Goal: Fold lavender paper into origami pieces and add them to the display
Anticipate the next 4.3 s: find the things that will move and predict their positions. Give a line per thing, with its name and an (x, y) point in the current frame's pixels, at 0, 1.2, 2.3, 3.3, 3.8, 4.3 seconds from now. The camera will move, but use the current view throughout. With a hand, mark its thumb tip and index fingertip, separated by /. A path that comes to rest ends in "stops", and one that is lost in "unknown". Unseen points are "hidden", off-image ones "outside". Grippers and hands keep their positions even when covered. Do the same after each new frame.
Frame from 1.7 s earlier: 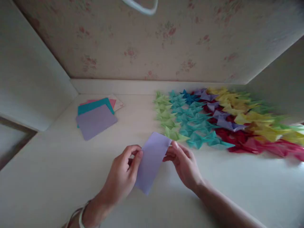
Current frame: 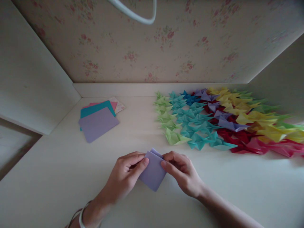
folded lavender paper: (153, 171) (152, 163) (152, 168) (152, 172) (153, 185) (152, 178)
left hand: (149, 159)/(150, 171) (145, 155)/(146, 151) (145, 156)/(147, 147) (146, 158)/(150, 154) (152, 165)/(152, 173) (148, 161)/(149, 168)
right hand: (162, 161)/(166, 170) (162, 153)/(161, 150) (158, 157)/(156, 158) (159, 157)/(164, 171) (155, 166)/(160, 179) (155, 164)/(164, 177)

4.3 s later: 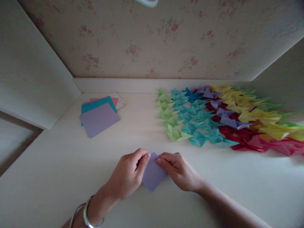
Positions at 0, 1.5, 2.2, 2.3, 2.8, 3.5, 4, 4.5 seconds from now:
folded lavender paper: (153, 173) (155, 173) (146, 146) (147, 147) (149, 145) (150, 143) (149, 146) (149, 150)
left hand: (149, 156)/(150, 163) (146, 154)/(151, 152) (144, 145)/(142, 160) (145, 146)/(145, 162) (149, 152)/(149, 165) (152, 155)/(149, 153) (152, 156)/(150, 162) (155, 160)/(155, 168)
right hand: (156, 159)/(165, 172) (162, 151)/(166, 165) (163, 170)/(153, 162) (160, 169)/(153, 164) (162, 159)/(160, 161) (163, 150)/(161, 156) (162, 150)/(165, 155) (163, 150)/(165, 150)

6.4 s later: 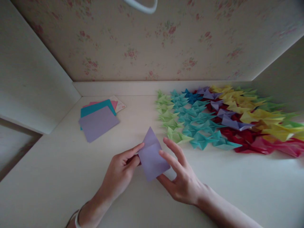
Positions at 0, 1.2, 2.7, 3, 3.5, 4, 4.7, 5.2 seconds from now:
folded lavender paper: (152, 156) (156, 150) (157, 156) (157, 159) (159, 159) (143, 144) (166, 180) (165, 179)
left hand: (141, 155)/(145, 143) (149, 160)/(150, 157) (154, 165)/(154, 170) (154, 162)/(153, 171) (155, 166)/(155, 178) (138, 147)/(138, 155) (159, 170)/(155, 183) (159, 169)/(153, 186)
right hand: (162, 170)/(159, 152) (163, 154)/(162, 159) (154, 162)/(153, 155) (158, 156)/(157, 163) (150, 171)/(154, 161) (156, 160)/(157, 158) (156, 166)/(154, 166) (169, 143)/(163, 153)

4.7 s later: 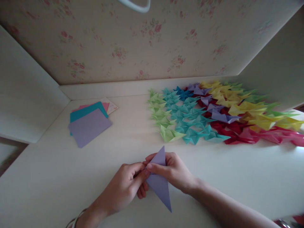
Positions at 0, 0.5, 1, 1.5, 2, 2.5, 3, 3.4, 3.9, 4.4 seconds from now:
folded lavender paper: (159, 179) (158, 178) (149, 164) (148, 167) (148, 169) (148, 167) (150, 171) (153, 176) (153, 189) (162, 176)
left hand: (152, 169)/(149, 183) (152, 169)/(147, 186) (142, 160)/(139, 157) (154, 173)/(152, 165) (150, 175)/(150, 164) (146, 166)/(149, 159) (151, 176)/(153, 160) (149, 173)/(154, 160) (147, 162)/(151, 168) (146, 162)/(153, 160)
right hand: (148, 166)/(147, 166) (160, 142)/(156, 152) (151, 156)/(151, 169) (148, 168)/(143, 159) (149, 167)/(146, 154) (152, 162)/(146, 151) (159, 163)/(149, 154) (157, 159)/(153, 156) (152, 175)/(147, 175) (156, 170)/(157, 178)

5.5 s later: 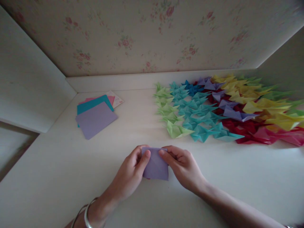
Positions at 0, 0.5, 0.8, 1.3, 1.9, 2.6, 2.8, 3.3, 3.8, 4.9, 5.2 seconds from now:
left hand: (150, 151)/(151, 152) (155, 157)/(152, 167) (152, 152)/(150, 165) (156, 177)/(155, 156) (145, 155)/(152, 151) (154, 172)/(158, 156) (153, 169)/(158, 159) (151, 166)/(157, 160) (156, 164)/(155, 178) (152, 161)/(157, 146) (154, 163)/(163, 150)
right hand: (159, 150)/(159, 162) (158, 152)/(160, 164) (162, 146)/(162, 155) (165, 148)/(160, 147) (166, 169)/(158, 152) (159, 175)/(155, 163) (160, 180)/(156, 167) (161, 170)/(154, 164) (160, 158)/(158, 164) (161, 153)/(156, 156) (160, 153)/(157, 159)

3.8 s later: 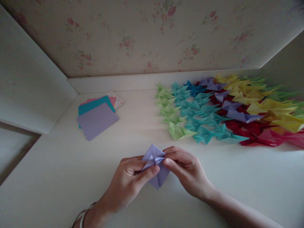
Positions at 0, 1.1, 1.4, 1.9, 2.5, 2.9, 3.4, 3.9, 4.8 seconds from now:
folded lavender paper: (156, 165) (161, 166) (162, 167) (163, 167) (162, 168) (160, 171) (162, 173) (156, 174) (152, 174)
left hand: (158, 168)/(158, 182) (154, 164)/(159, 149) (156, 166)/(165, 153) (160, 168)/(167, 156) (155, 163)/(157, 151) (156, 163)/(160, 153) (160, 166)/(161, 158) (160, 166)/(162, 157) (155, 158)/(152, 167)
right hand: (163, 161)/(161, 167) (163, 156)/(158, 159) (163, 156)/(160, 162) (163, 154)/(160, 158) (163, 155)/(163, 161) (160, 155)/(157, 151) (161, 154)/(158, 148) (155, 163)/(153, 153) (159, 164)/(152, 156)

